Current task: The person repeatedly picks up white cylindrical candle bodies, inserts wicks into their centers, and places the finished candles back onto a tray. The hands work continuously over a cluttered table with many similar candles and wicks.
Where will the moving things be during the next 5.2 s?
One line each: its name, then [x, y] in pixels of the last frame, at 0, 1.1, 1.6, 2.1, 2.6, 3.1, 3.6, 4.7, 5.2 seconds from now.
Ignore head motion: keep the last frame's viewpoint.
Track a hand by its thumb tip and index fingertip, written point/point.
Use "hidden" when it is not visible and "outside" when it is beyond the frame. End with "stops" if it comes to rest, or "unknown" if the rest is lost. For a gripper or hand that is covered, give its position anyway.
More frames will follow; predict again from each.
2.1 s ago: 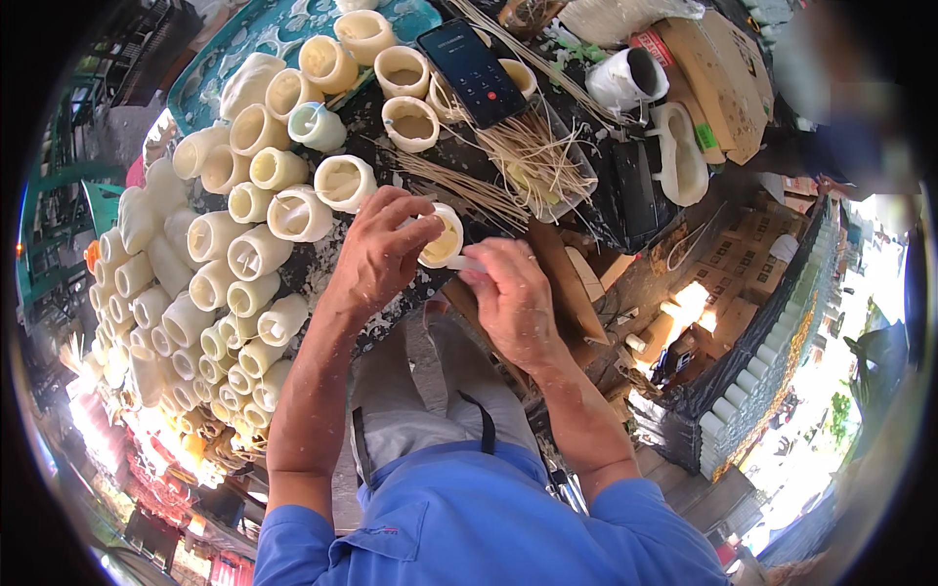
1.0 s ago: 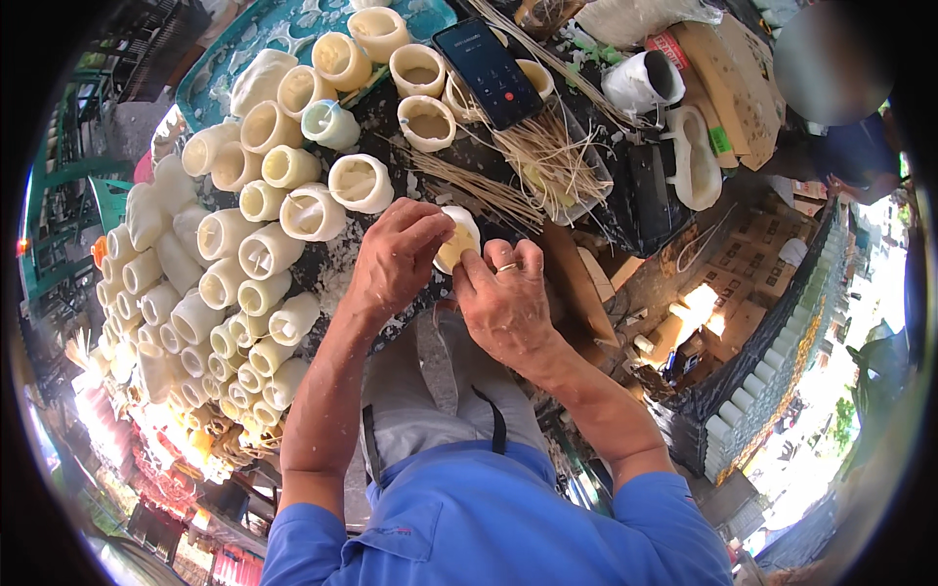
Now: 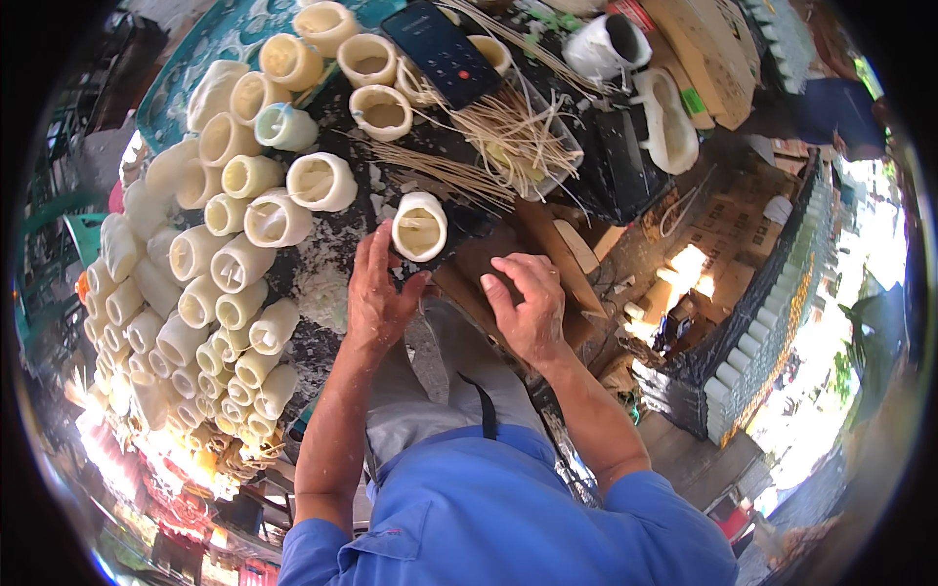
small white wax piece: hidden hidden hidden hidden hidden hidden hidden [448, 219] [422, 221]
left hand: [419, 279]/[390, 222] [417, 264]/[411, 195] [416, 286]/[388, 208] [420, 264]/[392, 207] [418, 267]/[397, 215] [387, 292]/[369, 261] [384, 296]/[377, 274] [420, 242]/[417, 230] [416, 243]/[412, 230]
right hand: [487, 283]/[495, 264] [471, 240]/[482, 227] [479, 264]/[477, 261] [438, 242]/[435, 234] [428, 271]/[420, 243] [514, 316]/[518, 307] [469, 258]/[474, 252] [448, 237]/[457, 220] [433, 233]/[436, 226]

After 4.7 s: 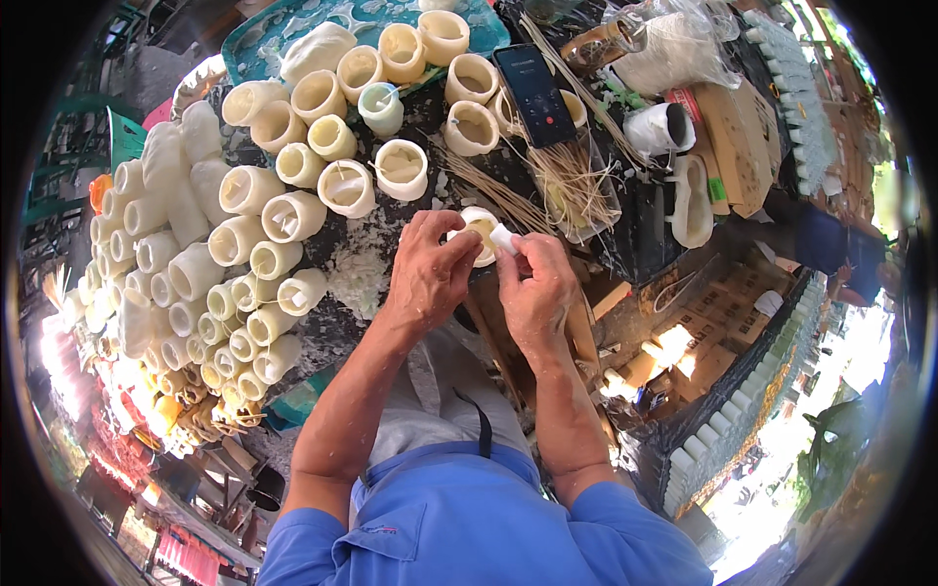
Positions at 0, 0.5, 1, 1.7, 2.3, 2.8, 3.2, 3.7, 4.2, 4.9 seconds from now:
white cylindrical candle mold: [478, 236] [478, 236] [478, 236] [478, 236] [478, 236] [476, 240] [459, 246] [419, 235] [405, 230] [405, 230]
small white wax piece: [503, 237] [481, 233] [479, 230] [474, 226] [470, 229] hidden hidden hidden hidden hidden
left hand: [473, 251]/[474, 239] [467, 251]/[468, 239] [462, 255]/[472, 238] [458, 248]/[469, 236] [461, 246]/[462, 212] [472, 277]/[477, 204] [461, 277]/[441, 213] [435, 262]/[404, 205] [393, 294]/[368, 251] [392, 167]/[393, 168]
right hand: [498, 253]/[511, 240] [486, 246]/[493, 240] [490, 248]/[491, 234] [490, 245]/[479, 228] [494, 234]/[485, 219] [492, 280]/[501, 223] [457, 261]/[466, 207] [432, 254]/[427, 200] [459, 241]/[465, 224] [421, 195]/[420, 171]

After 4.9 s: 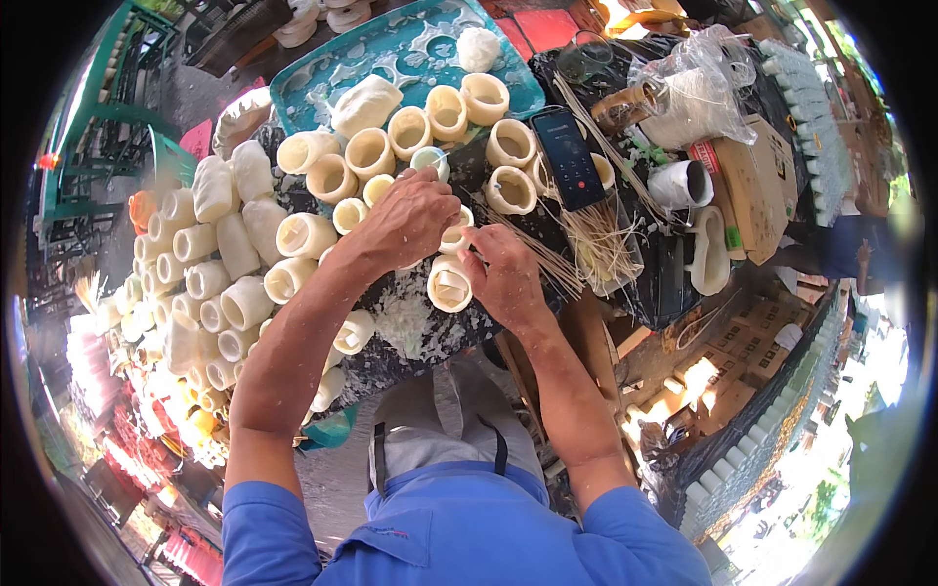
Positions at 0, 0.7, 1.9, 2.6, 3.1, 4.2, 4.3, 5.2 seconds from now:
white wax strip: hidden hidden hidden [536, 288] [463, 216] hidden hidden [453, 221]
left hand: [439, 225]/[441, 226] [445, 208]/[440, 205] [444, 211]/[442, 206] [441, 213]/[452, 206] [445, 211]/[454, 187] [453, 203]/[463, 182] [453, 202]/[464, 181] [462, 329]/[426, 279]
right hand: [465, 252]/[465, 230] [522, 355]/[526, 354] [483, 313]/[488, 302] [526, 291]/[526, 271] [458, 221]/[454, 202] [464, 245]/[461, 227] [469, 253]/[468, 238] [509, 287]/[508, 255]

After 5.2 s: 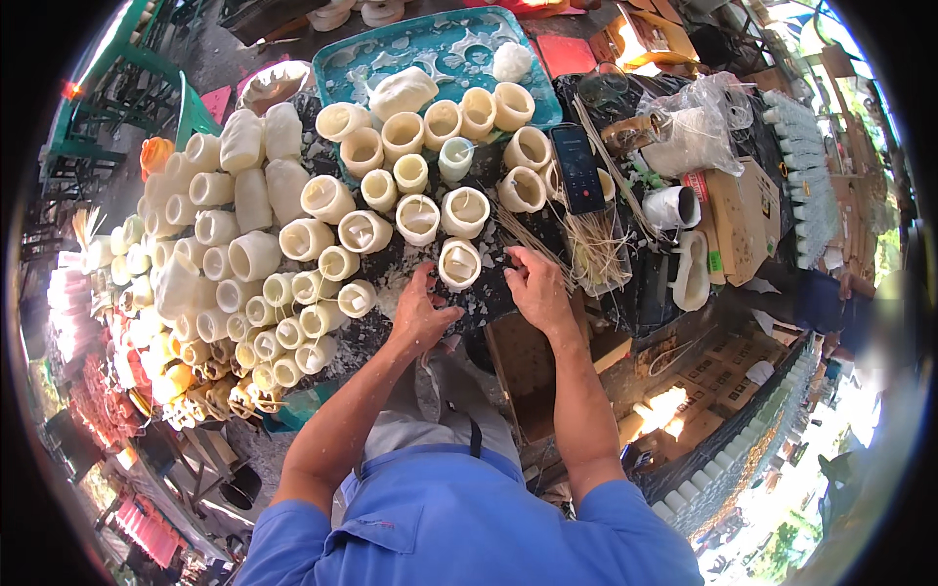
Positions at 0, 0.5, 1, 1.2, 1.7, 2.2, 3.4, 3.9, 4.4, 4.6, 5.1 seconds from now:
white cylindrical candle mold: [459, 264] [458, 270] [464, 276] [477, 291] [369, 95] [300, 53] [295, 102] stops
white cylindrical candle mold: [283, 132] [283, 132] [283, 132] [283, 132] [283, 132] [298, 140] [257, 224] [444, 330] [459, 345] [459, 346] [464, 338]
long thin wick: hidden hidden hidden hidden hidden hidden hidden hidden [516, 259] [515, 289] [575, 232]
left hand: [458, 315]/[428, 264] [462, 299]/[449, 241] [472, 305]/[455, 240] [486, 332]/[479, 255] [324, 165]/[318, 94] [295, 168]/[300, 118] [248, 264]/[189, 179] [470, 357]/[445, 298] [482, 374]/[463, 319] [483, 368]/[466, 320] [487, 357]/[467, 320]
right hand: [507, 279]/[510, 250] [459, 294]/[473, 241] [455, 299]/[470, 239] [460, 319]/[486, 248] [380, 161]/[406, 67] [314, 84]/[318, 44] [301, 257]/[301, 155] [531, 251]/[530, 246] [532, 277]/[533, 269] [529, 306]/[529, 296] [570, 233]/[572, 221]

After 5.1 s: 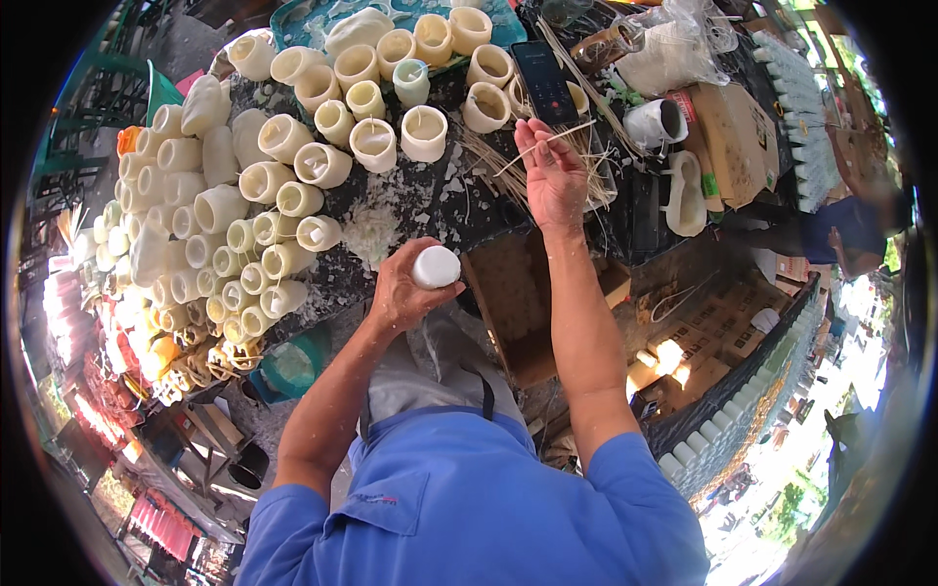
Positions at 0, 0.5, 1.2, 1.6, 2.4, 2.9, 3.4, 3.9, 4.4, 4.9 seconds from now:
white cylindrical candle mold: [435, 268] [438, 263] [441, 257] [440, 259] [438, 264] [378, 302] [376, 301] [399, 288] [420, 281] [438, 278]
long thin wick: [545, 142] [497, 258] [575, 251] [562, 248] [532, 242] [442, 250] [429, 238] [457, 230] [492, 246] [496, 246]
left hand: [461, 287]/[439, 249] [460, 277]/[442, 243] [456, 273]/[441, 237] [446, 271]/[439, 231] [450, 277]/[438, 235] [405, 316]/[373, 280] [405, 314]/[371, 282] [426, 303]/[396, 268] [444, 299]/[420, 258] [461, 294]/[441, 252]
right hand: [540, 144]/[540, 131] [522, 268]/[513, 258] [486, 269]/[479, 258] [471, 274]/[472, 265] [456, 276]/[453, 269] [461, 198]/[462, 186] [443, 205]/[440, 194] [471, 262]/[464, 231] [436, 280]/[434, 274] [443, 281]/[444, 273]

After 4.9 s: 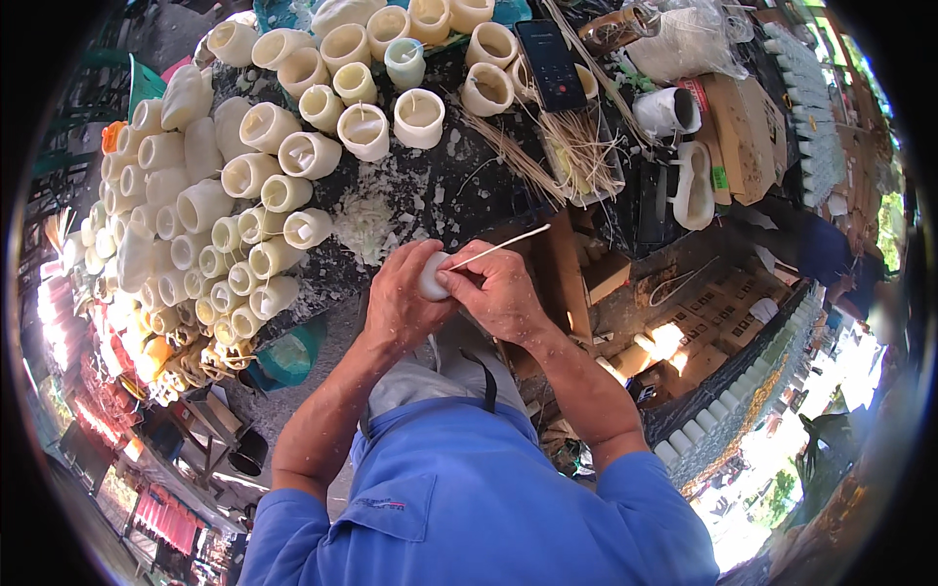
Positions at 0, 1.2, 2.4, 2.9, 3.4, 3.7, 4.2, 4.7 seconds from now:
white cylindrical candle mold: [435, 275] [484, 284] [474, 211] [463, 193] stops
long thin wick: [498, 246] [432, 223] hidden hidden [472, 193] stops
left hand: [459, 291]/[438, 246] [453, 245]/[472, 250] [444, 200]/[446, 190] [413, 219]/[411, 193] [481, 287]/[484, 282] [477, 296]/[476, 286] [501, 286]/[484, 275] [484, 287]/[480, 287]
right hand: [441, 278]/[442, 270] [497, 287]/[495, 275] [459, 245]/[484, 193] [503, 259]/[517, 237] [490, 314]/[494, 309] [500, 310]/[500, 303] [487, 299]/[488, 293] [505, 286]/[492, 280]

